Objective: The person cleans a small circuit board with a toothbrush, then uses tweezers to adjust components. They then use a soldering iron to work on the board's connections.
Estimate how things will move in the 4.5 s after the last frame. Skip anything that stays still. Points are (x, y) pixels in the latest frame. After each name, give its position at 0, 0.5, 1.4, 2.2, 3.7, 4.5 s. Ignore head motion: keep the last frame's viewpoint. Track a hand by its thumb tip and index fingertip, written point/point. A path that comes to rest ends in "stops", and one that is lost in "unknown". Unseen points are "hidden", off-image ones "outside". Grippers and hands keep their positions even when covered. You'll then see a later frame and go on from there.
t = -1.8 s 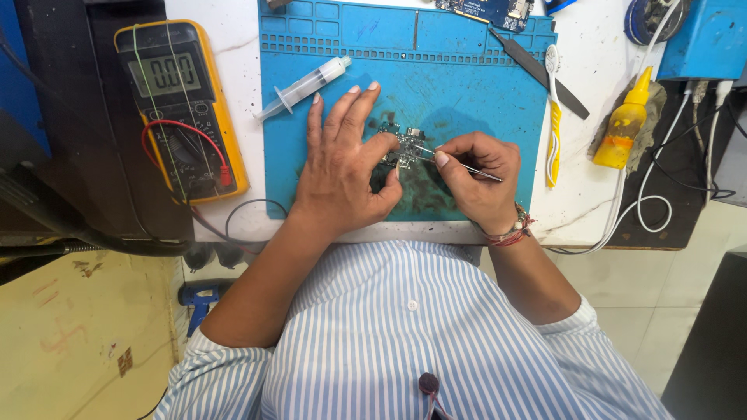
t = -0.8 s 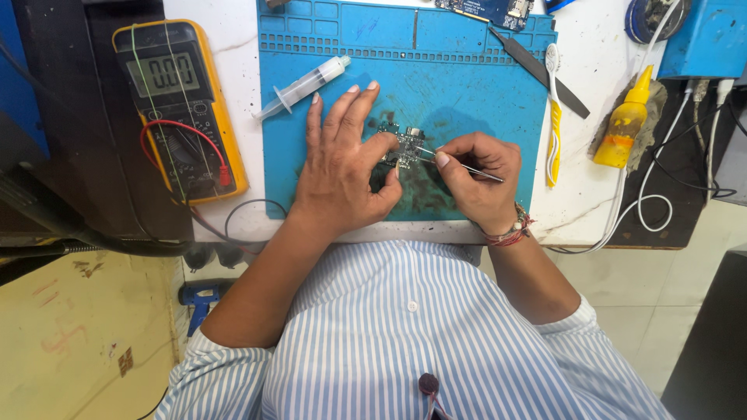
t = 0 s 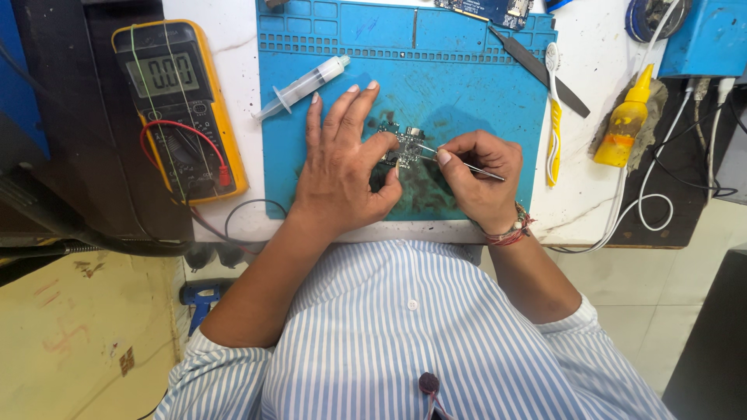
curved metal tweezers: (462, 163) (468, 163) (469, 129) (466, 113) (464, 119) (469, 119)
clear plastic syringe: (302, 86) (302, 86) (302, 86) (302, 86) (359, 123) (311, 96)
left hand: (392, 173)/(390, 149) (392, 175)/(390, 147) (389, 163)/(385, 121) (402, 156)/(388, 108) (363, 129)/(358, 104) (321, 106)/(300, 76)
right hand: (444, 152)/(446, 155) (449, 152)/(449, 153) (455, 123)/(457, 110) (447, 111)/(457, 93) (450, 124)/(447, 108) (454, 123)/(455, 108)

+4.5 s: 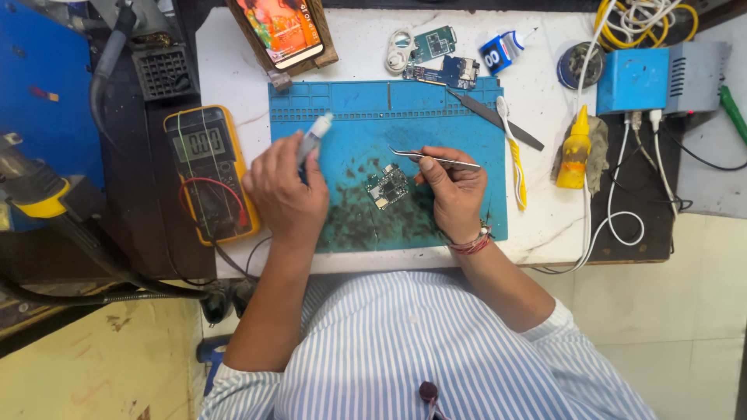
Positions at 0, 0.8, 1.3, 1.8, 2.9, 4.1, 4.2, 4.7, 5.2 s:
curved metal tweezers: (438, 159) (442, 214) (451, 211) (455, 211) (445, 209) (437, 210) (436, 210) (431, 215) (420, 219)
left hand: (314, 154)/(297, 132) (382, 210)/(376, 178) (372, 184)/(371, 179) (337, 73)/(353, 41) (389, 206)/(378, 170) stops
right hand: (425, 162)/(425, 151) (436, 215)/(441, 203) (446, 211)/(450, 200) (447, 211)/(452, 198) (437, 212)/(438, 199) (430, 211)/(431, 201) (429, 211)/(431, 201) (423, 219)/(423, 209) (417, 227)/(411, 216)

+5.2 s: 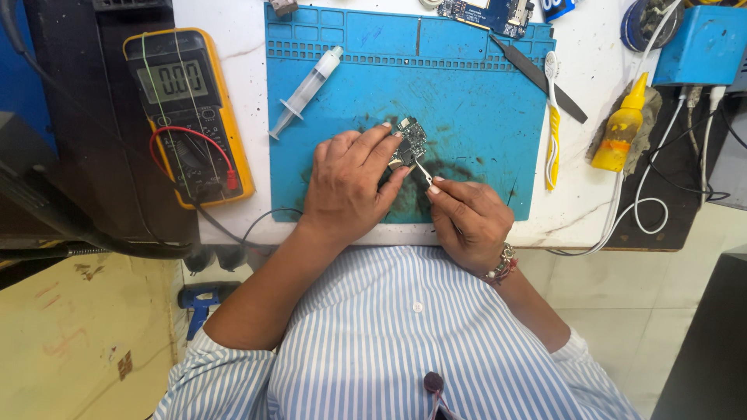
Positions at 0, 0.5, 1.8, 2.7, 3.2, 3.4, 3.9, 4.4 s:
curved metal tweezers: (441, 190) (443, 190) (468, 175) (454, 176) stops
left hand: (404, 172)/(396, 135) (405, 172)/(396, 135) (395, 173)/(397, 155) stops
right hand: (436, 198)/(432, 188) (436, 199)/(433, 187) (460, 173)/(463, 163) (444, 170)/(451, 169) stops

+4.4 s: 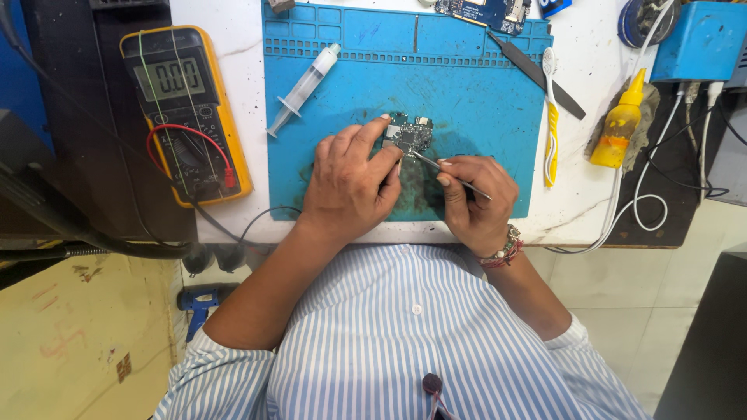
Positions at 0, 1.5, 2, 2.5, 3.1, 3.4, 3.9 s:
small dark green circuit board: (407, 135) (409, 133) (410, 135) (409, 136) (408, 130) (410, 128) (407, 151)
curved metal tweezers: (452, 174) (473, 98) stops
green-handled soldering iron: hidden hidden hidden outside (548, 99) (520, 127) (497, 154)
left hand: (396, 168)/(395, 150) (397, 170)/(394, 147) (399, 174)/(396, 151) (397, 174)/(394, 150) (401, 174)/(396, 146) (400, 174)/(393, 136) (413, 168)/(404, 121)
right hand: (441, 169)/(448, 167) outside unknown

